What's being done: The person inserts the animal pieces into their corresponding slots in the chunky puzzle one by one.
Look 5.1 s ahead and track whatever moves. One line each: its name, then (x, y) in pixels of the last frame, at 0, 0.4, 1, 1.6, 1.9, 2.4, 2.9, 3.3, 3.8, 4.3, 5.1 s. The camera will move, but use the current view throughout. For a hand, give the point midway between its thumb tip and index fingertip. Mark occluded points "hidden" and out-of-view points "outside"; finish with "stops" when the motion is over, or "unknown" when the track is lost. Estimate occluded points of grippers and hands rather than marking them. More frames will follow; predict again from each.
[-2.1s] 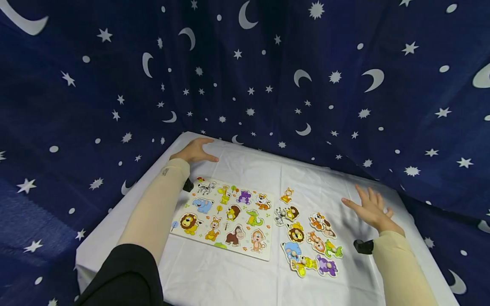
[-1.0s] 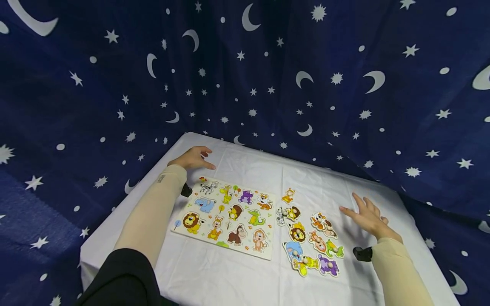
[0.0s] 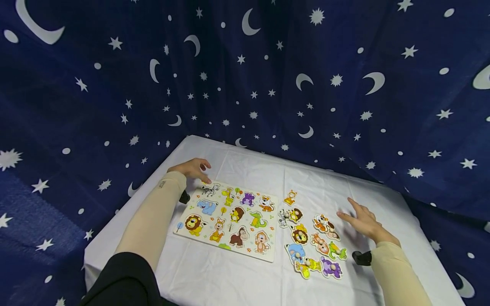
left hand: (214, 176) (213, 180) (213, 184) (212, 187) (213, 187) (214, 190) stops
right hand: (352, 207) (350, 210) (351, 215) (346, 220) (337, 222) (330, 228) (328, 228) (325, 225) (323, 224) (325, 224) (321, 222)

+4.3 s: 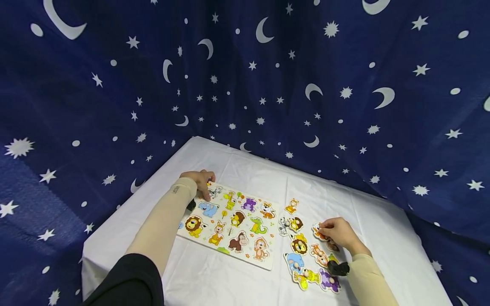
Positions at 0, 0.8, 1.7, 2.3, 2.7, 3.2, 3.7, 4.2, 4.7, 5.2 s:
orange tiger puzzle piece: (319, 232) (317, 230) (311, 224) (304, 221) (298, 219) (292, 217) (285, 215) (277, 213) (271, 213) (269, 213)
right hand: (327, 234) (323, 232) (317, 226) (308, 222) (303, 219) (297, 217) (290, 215) (282, 215) (277, 213) (274, 214)

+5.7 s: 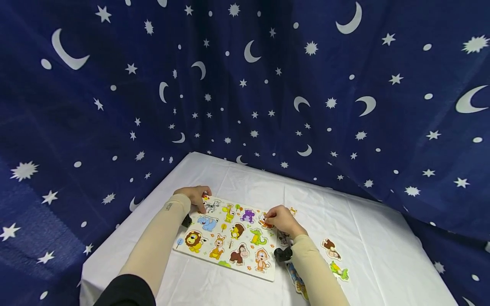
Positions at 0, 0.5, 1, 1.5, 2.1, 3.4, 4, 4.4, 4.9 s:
black and white zebra puzzle piece: (283, 237) (283, 237) (283, 237) (283, 237) (284, 236) (283, 235) (280, 231) (278, 230) (274, 228)
right hand: (271, 223) (271, 224) (278, 222) (289, 233) (291, 237) (290, 236) (286, 232) (283, 229) (278, 227)

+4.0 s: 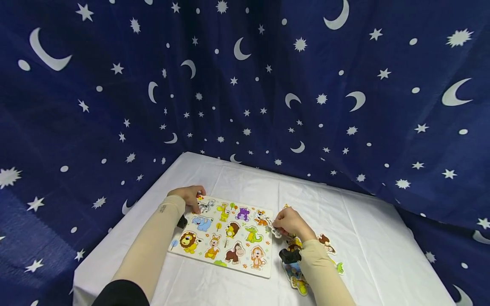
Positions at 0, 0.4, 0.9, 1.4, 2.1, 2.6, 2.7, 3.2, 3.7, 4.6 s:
black and white zebra puzzle piece: (275, 229) (272, 227) (268, 226) (264, 221) (259, 218) (255, 217) (254, 217) (252, 215) (245, 216) (239, 215)
right hand: (280, 229) (277, 227) (272, 225) (269, 223) (264, 219) (260, 219) (260, 218) (257, 216) (251, 218) (245, 214)

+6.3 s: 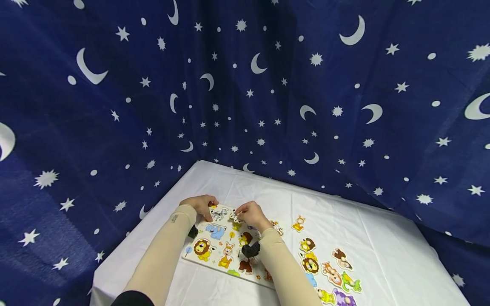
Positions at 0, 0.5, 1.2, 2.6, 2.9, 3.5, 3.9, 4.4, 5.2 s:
black and white zebra puzzle piece: (235, 217) (232, 216) (228, 216) (218, 215) stops
right hand: (241, 217) (239, 217) (235, 218) (226, 217) (224, 217) (222, 217) (221, 217) (220, 217) (225, 218)

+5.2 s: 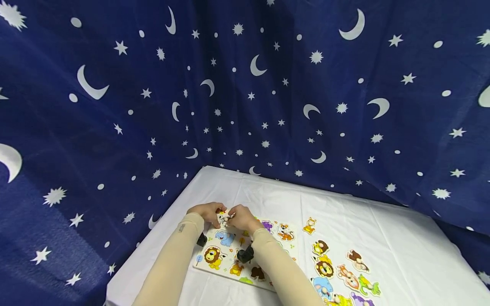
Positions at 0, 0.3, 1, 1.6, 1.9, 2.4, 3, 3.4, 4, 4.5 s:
right hand: (232, 222) (236, 223) (252, 221) (260, 226) (266, 223) (281, 222) (302, 224) (311, 223) (315, 226) (316, 227)

